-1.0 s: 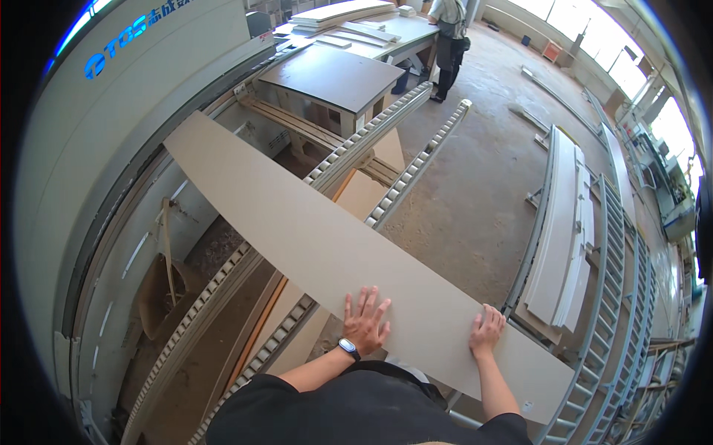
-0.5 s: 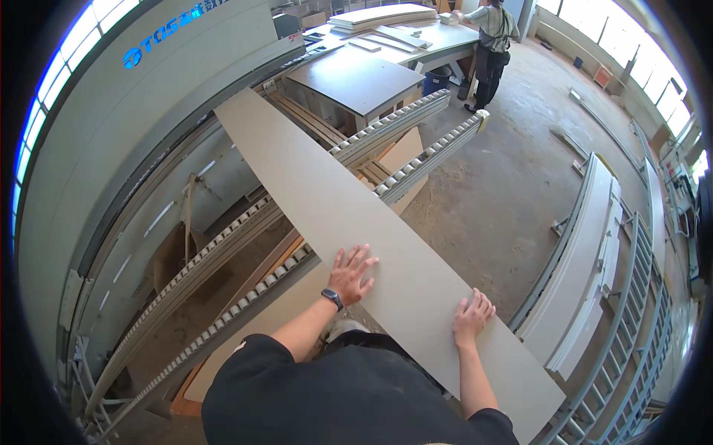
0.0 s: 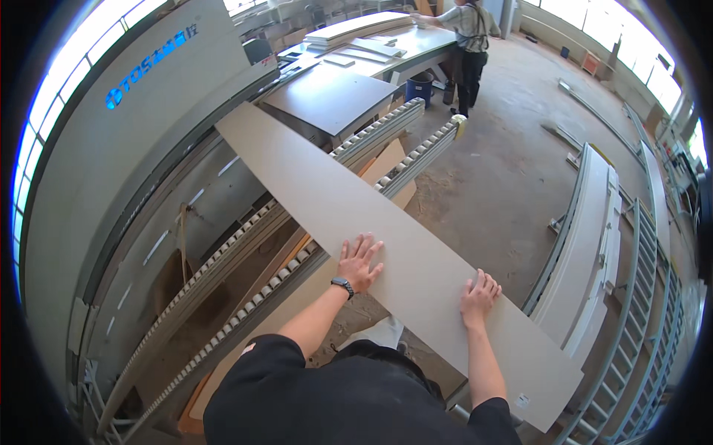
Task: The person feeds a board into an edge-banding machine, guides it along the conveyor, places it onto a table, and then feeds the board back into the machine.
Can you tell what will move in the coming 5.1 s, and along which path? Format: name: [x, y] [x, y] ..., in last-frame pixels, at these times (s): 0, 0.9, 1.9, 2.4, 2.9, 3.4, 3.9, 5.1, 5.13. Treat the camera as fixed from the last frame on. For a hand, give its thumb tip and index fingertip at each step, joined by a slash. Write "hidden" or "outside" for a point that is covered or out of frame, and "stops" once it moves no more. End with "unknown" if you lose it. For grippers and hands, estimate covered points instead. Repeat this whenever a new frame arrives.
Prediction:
long light-grey board: [390, 254] [426, 190] [471, 188] [473, 189] [473, 193] [477, 201] [472, 193] [395, 256] [388, 266]
left hand: [381, 265]/[380, 242] [434, 213]/[432, 194] [473, 211]/[477, 221] [454, 197]/[455, 203] [461, 217]/[460, 218] [482, 245]/[478, 243] [486, 232]/[489, 236] [420, 296]/[405, 289] [418, 307]/[402, 300]
right hand: [471, 282]/[483, 271] [511, 231]/[518, 221] [596, 320]/[604, 317] [593, 336]/[591, 346] [612, 283]/[617, 278] [553, 229]/[551, 247] [584, 244]/[583, 262] [561, 204]/[559, 198] [555, 200]/[553, 195]

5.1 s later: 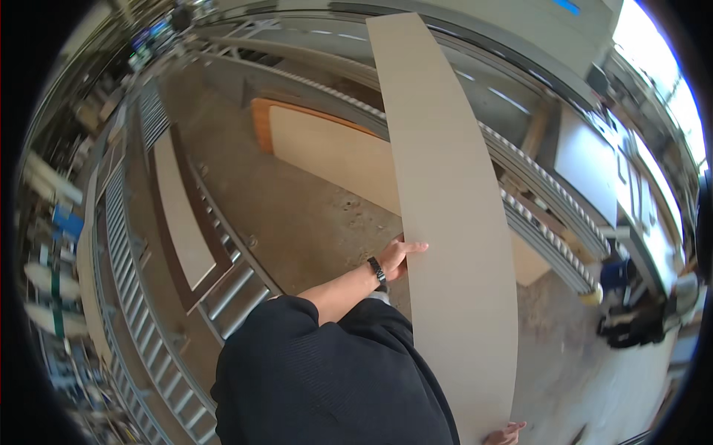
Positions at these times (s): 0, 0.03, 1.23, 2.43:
long light-grey board: [457, 228] [446, 222] [260, 144] [179, 131]
left hand: [424, 245]/[428, 234] [413, 244]/[417, 233] [231, 191]/[232, 191] [184, 154]/[186, 159]
right hand: [517, 421]/[523, 420] [522, 414]/[527, 412] [328, 62]/[344, 69] [167, 94]/[175, 89]

